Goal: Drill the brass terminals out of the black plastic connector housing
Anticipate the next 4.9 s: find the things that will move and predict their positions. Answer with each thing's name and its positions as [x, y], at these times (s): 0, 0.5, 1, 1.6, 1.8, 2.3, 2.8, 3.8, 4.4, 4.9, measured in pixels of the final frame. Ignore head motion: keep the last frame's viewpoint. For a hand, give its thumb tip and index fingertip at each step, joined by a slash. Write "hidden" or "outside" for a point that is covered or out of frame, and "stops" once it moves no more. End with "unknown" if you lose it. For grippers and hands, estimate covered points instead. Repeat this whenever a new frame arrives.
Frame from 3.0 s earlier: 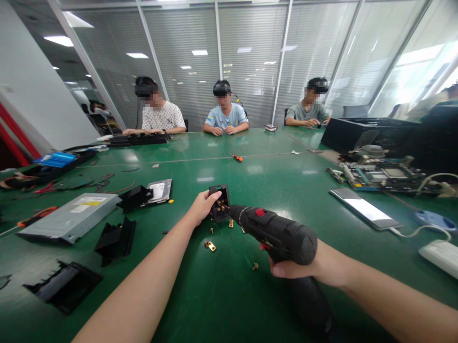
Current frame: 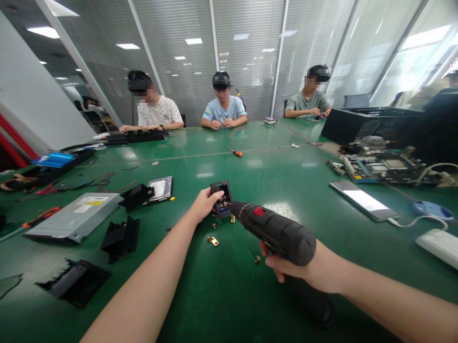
left hand: [223, 193]/[224, 196] [224, 192]/[225, 196] [224, 193]/[224, 195] [215, 185]/[222, 195] [220, 189]/[223, 194] [221, 192]/[223, 193] stops
right hand: [264, 267]/[267, 250] [265, 269]/[261, 247] [263, 269]/[264, 249] [270, 277]/[264, 250] [267, 275]/[261, 246] [263, 282]/[262, 263] [263, 283]/[273, 267] [262, 278]/[272, 263] stops

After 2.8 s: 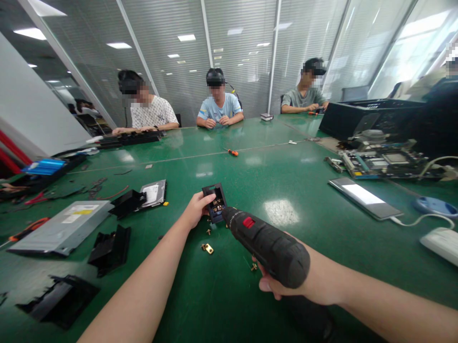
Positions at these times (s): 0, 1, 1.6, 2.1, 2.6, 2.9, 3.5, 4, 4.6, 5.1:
black cordless drill: [270, 249] [272, 246] [271, 246] [271, 246] [267, 245] [268, 243] [264, 249] [257, 254] [257, 255] [263, 247]
right hand: [258, 301]/[268, 281] [257, 295]/[268, 276] [260, 293]/[267, 277] [259, 291]/[269, 278] [258, 293]/[262, 271] [260, 297]/[257, 270] [260, 307]/[269, 285] [265, 323]/[265, 283] [269, 303]/[266, 267] [260, 298]/[264, 279]

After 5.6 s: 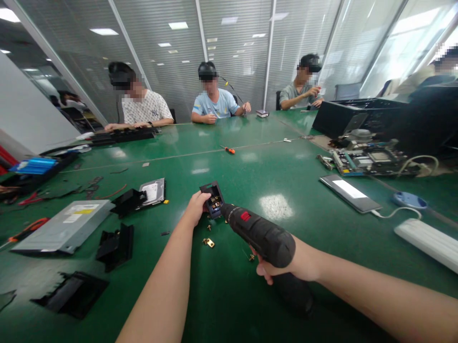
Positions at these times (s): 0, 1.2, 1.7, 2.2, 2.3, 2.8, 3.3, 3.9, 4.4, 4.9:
black cordless drill: [263, 237] [262, 250] [264, 250] [271, 248] stops
right hand: [257, 280]/[262, 266] [259, 286]/[267, 268] [249, 257]/[241, 249] [251, 255]/[244, 245] [251, 253]/[244, 245] [250, 257]/[244, 248] stops

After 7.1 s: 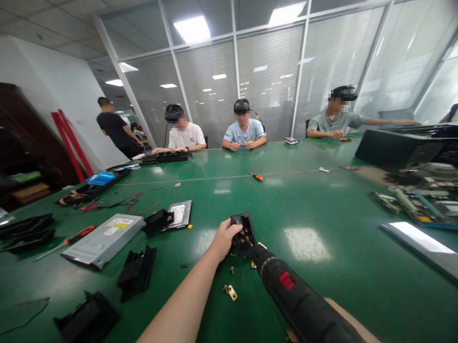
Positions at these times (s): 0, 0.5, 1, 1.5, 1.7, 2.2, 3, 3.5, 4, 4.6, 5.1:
black cordless drill: hidden [318, 319] [315, 319] [316, 322] [317, 322] [310, 317] [312, 318] [311, 310] [313, 313] [318, 322] [318, 326]

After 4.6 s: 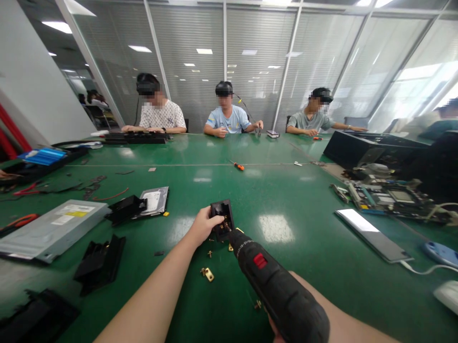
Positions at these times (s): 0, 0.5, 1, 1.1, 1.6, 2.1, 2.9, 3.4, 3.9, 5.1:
black cordless drill: [283, 292] [282, 295] [280, 295] [281, 295] [282, 295] [283, 294] [279, 294] [281, 293] [280, 287] [271, 300]
left hand: [224, 218]/[225, 214] [220, 209]/[223, 214] [220, 209]/[222, 214] [220, 209]/[222, 214] [221, 208]/[223, 214] [221, 208]/[222, 214] [222, 208]/[224, 211] [222, 212]/[224, 212] [220, 212]/[222, 213] [214, 211]/[217, 213]
right hand: [269, 332]/[261, 317] [268, 341]/[267, 324] outside/[269, 309] outside/[266, 304] outside/[285, 333] outside/[285, 333] outside/[270, 329] outside/[282, 333] outside/[286, 338] outside/[288, 325]

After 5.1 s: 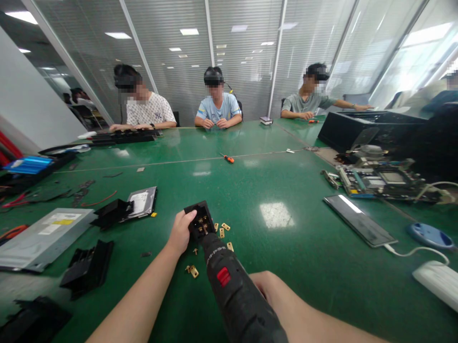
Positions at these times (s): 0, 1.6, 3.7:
black cordless drill: [238, 301] [264, 298] [269, 298]
right hand: outside/[253, 323] [247, 315]/[245, 244] [251, 332]/[247, 255]

